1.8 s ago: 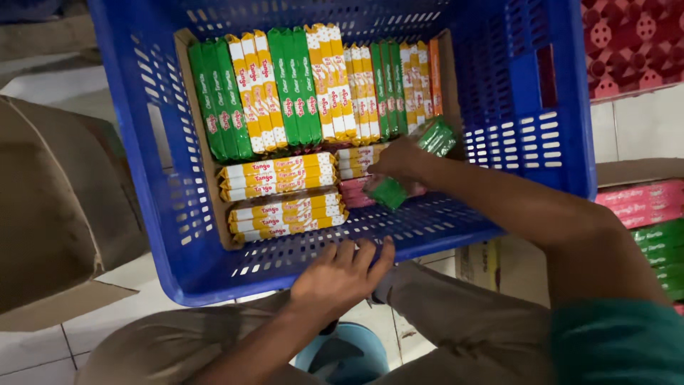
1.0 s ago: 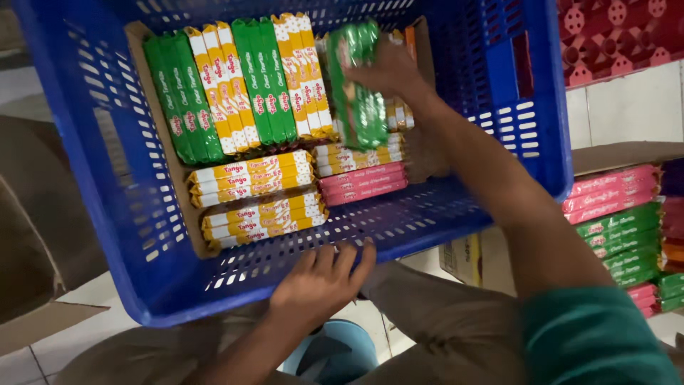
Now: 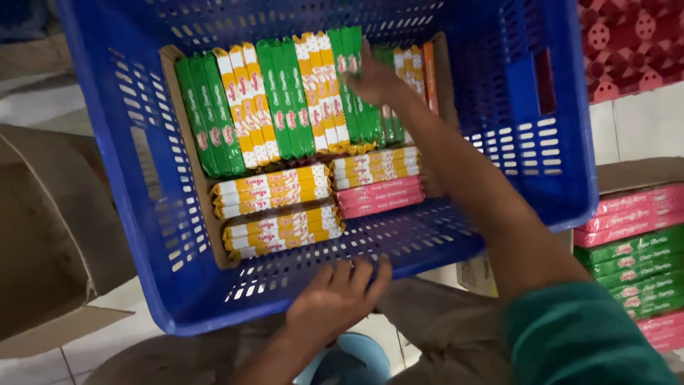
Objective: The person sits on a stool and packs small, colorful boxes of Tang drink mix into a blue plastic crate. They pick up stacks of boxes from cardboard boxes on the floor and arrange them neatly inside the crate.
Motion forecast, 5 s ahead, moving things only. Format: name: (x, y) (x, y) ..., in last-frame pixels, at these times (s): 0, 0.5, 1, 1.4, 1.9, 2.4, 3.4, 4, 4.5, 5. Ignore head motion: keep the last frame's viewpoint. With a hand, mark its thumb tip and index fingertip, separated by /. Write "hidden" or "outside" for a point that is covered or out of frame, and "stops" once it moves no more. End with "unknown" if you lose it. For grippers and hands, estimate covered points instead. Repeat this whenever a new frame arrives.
orange Tango pack bundle: hidden outside outside outside outside outside (650, 226) (419, 171) (425, 198) (409, 208)
left hand: (368, 272)/(381, 258) (357, 265)/(365, 261) (401, 272)/(401, 221) (482, 324)/(517, 274) (464, 301)/(529, 266) (462, 303)/(526, 258) (667, 233)/(642, 172) (402, 200)/(416, 152) (418, 200)/(423, 172) (533, 255)/(592, 220)
right hand: (339, 74)/(366, 37) (483, 115)/(449, 90) outside (679, 351)/(682, 317) outside outside (643, 300)/outside (619, 229)/(636, 178) (677, 215)/outside outside

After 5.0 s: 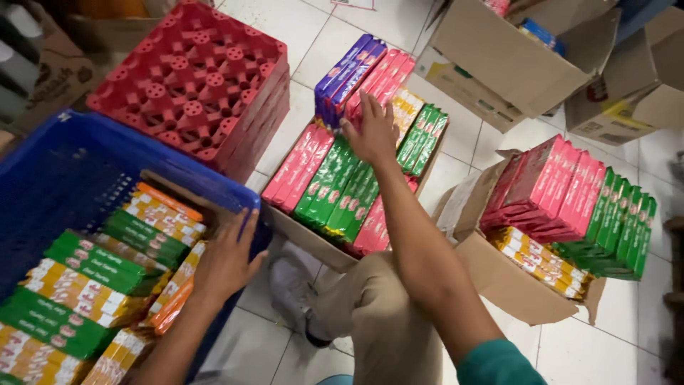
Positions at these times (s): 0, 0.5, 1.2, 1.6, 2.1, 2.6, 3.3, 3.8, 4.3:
pink Tango pack bundle: (379, 88) (387, 105) (406, 104) (409, 117) (263, 157) (155, 224) (183, 272) (158, 277) (162, 287)
left hand: (264, 253)/(257, 210) (264, 257)/(255, 212) (261, 258)/(253, 212) (261, 260)/(253, 214) (215, 217)/(220, 203) (149, 238)/(112, 211) (172, 276)/(168, 260) (187, 245)/(184, 225) (275, 221)/(255, 191)
right hand: (342, 121)/(360, 92) (367, 113)/(387, 111) (389, 126)/(407, 106) (428, 126)/(409, 114) (274, 189)/(280, 134) (201, 204)/(204, 165) (222, 230)/(210, 203) (259, 191)/(248, 168) (318, 126)/(334, 111)

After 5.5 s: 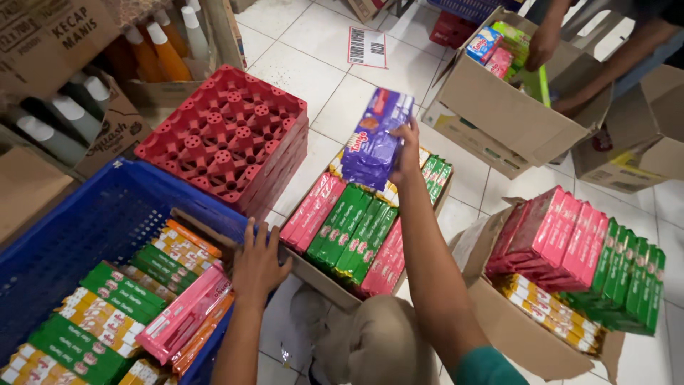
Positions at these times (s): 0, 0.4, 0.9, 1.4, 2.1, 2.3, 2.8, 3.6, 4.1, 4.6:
purple Tango pack bundle: (376, 139) (318, 183) (225, 246) (96, 312) (98, 344) (91, 347) stops
left hand: (290, 260)/(276, 228) (284, 251)/(269, 231) (166, 279)/(199, 263) (96, 307)/(82, 306) (101, 349)/(68, 345) (118, 332)/(85, 318) (251, 310)/(247, 266) (264, 319)/(247, 270) stops
right hand: (389, 129)/(407, 111) (322, 185)/(354, 150) (205, 258)/(228, 198) (201, 257)/(202, 217) (265, 225)/(260, 211) (289, 213)/(283, 199) (345, 215)/(346, 201) (387, 223)/(399, 217) (380, 230)/(396, 220) (382, 231)/(398, 223)

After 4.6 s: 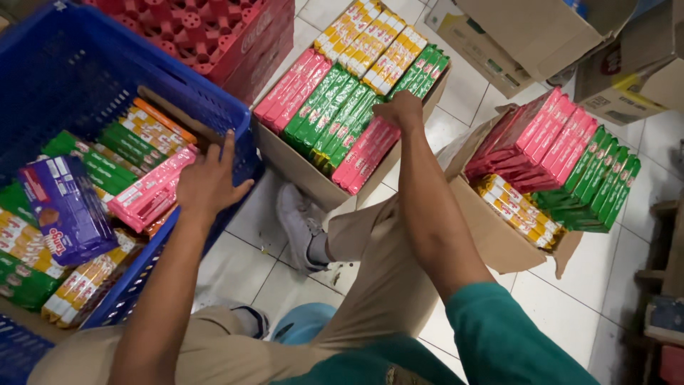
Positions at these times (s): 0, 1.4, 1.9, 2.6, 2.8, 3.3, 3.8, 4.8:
pink Tango pack bundle: (367, 153) (374, 139) (316, 100) (88, 207) (105, 252) (120, 250) (96, 269) (96, 269)
left hand: (252, 186)/(229, 133) (248, 186)/(228, 134) (265, 179)/(239, 127) (80, 260)/(50, 210) (99, 291)/(86, 254) (109, 286)/(91, 248) (212, 202)/(208, 163) (219, 195)/(224, 161)
right hand: (373, 114)/(391, 110) (396, 127)/(395, 80) (352, 114)/(350, 48) (111, 146)/(114, 99) (157, 123)/(162, 90) (228, 95)/(227, 80) (341, 80)/(353, 73) (331, 116)/(378, 92)

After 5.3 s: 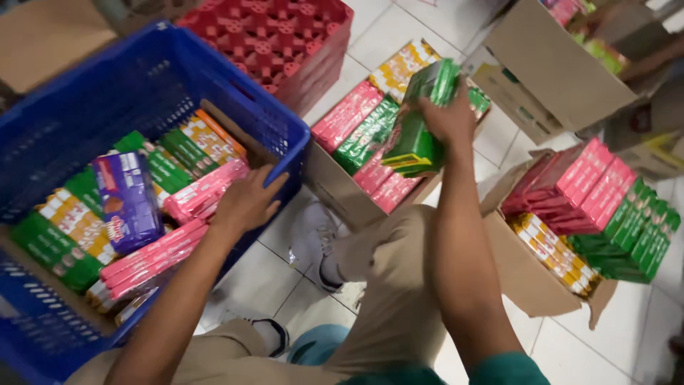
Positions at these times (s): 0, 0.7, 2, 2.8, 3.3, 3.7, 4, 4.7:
green Tango pack bundle: (422, 118) (204, 157) (69, 237) stops
green Tango pack bundle: (367, 135) (367, 135) (367, 135) (367, 135) (367, 135) (373, 142) (370, 140) (366, 93)
left hand: (276, 204)/(285, 175) (183, 157)/(197, 138) (70, 236)/(51, 236) (217, 189)/(211, 166) (283, 214)/(285, 178) (286, 211)/(281, 176) (285, 209)/(280, 177) (288, 203)/(282, 172)
right hand: (418, 101)/(459, 76) (199, 144)/(213, 86) (274, 142)/(264, 124) (346, 103)/(346, 92) (362, 124)/(391, 114) (358, 125)/(398, 113) (353, 129)/(396, 113) (374, 83)/(386, 51)

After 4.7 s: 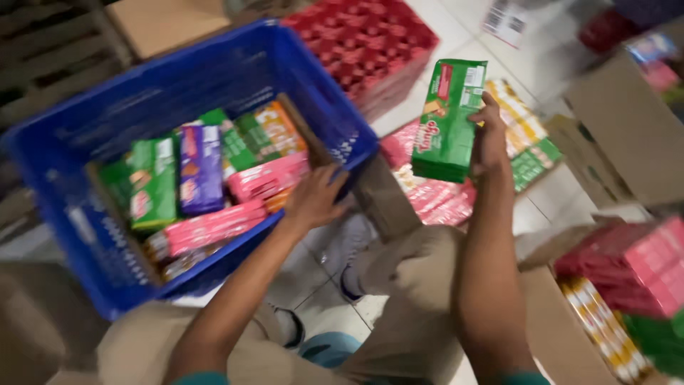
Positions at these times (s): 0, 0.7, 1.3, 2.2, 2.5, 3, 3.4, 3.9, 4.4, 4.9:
pink Tango pack bundle: (268, 178) (268, 178) (268, 178) (264, 176) (267, 174) (251, 111) (239, 117) (232, 121) (184, 113) (184, 113)
green Tango pack bundle: (450, 120) (228, 143) (186, 162) (183, 168) (183, 168) (183, 168) (183, 168) (183, 168) (183, 168) (187, 176)
left hand: (344, 205)/(346, 174) (224, 144)/(213, 146) (182, 166)/(162, 159) (299, 212)/(290, 201) (307, 205)/(288, 205) (308, 209)/(288, 204) (305, 210)/(285, 199) (298, 218)/(287, 202) (284, 212)/(286, 193) (285, 213)/(281, 208)
right hand: (465, 112)/(480, 85) (293, 153)/(290, 121) (307, 133)/(298, 117) (283, 180)/(265, 166) (285, 180)/(267, 171) (276, 126)/(260, 115) (237, 130)/(261, 106) (237, 129)/(236, 110) (188, 132)/(164, 111) (206, 168)/(155, 168)

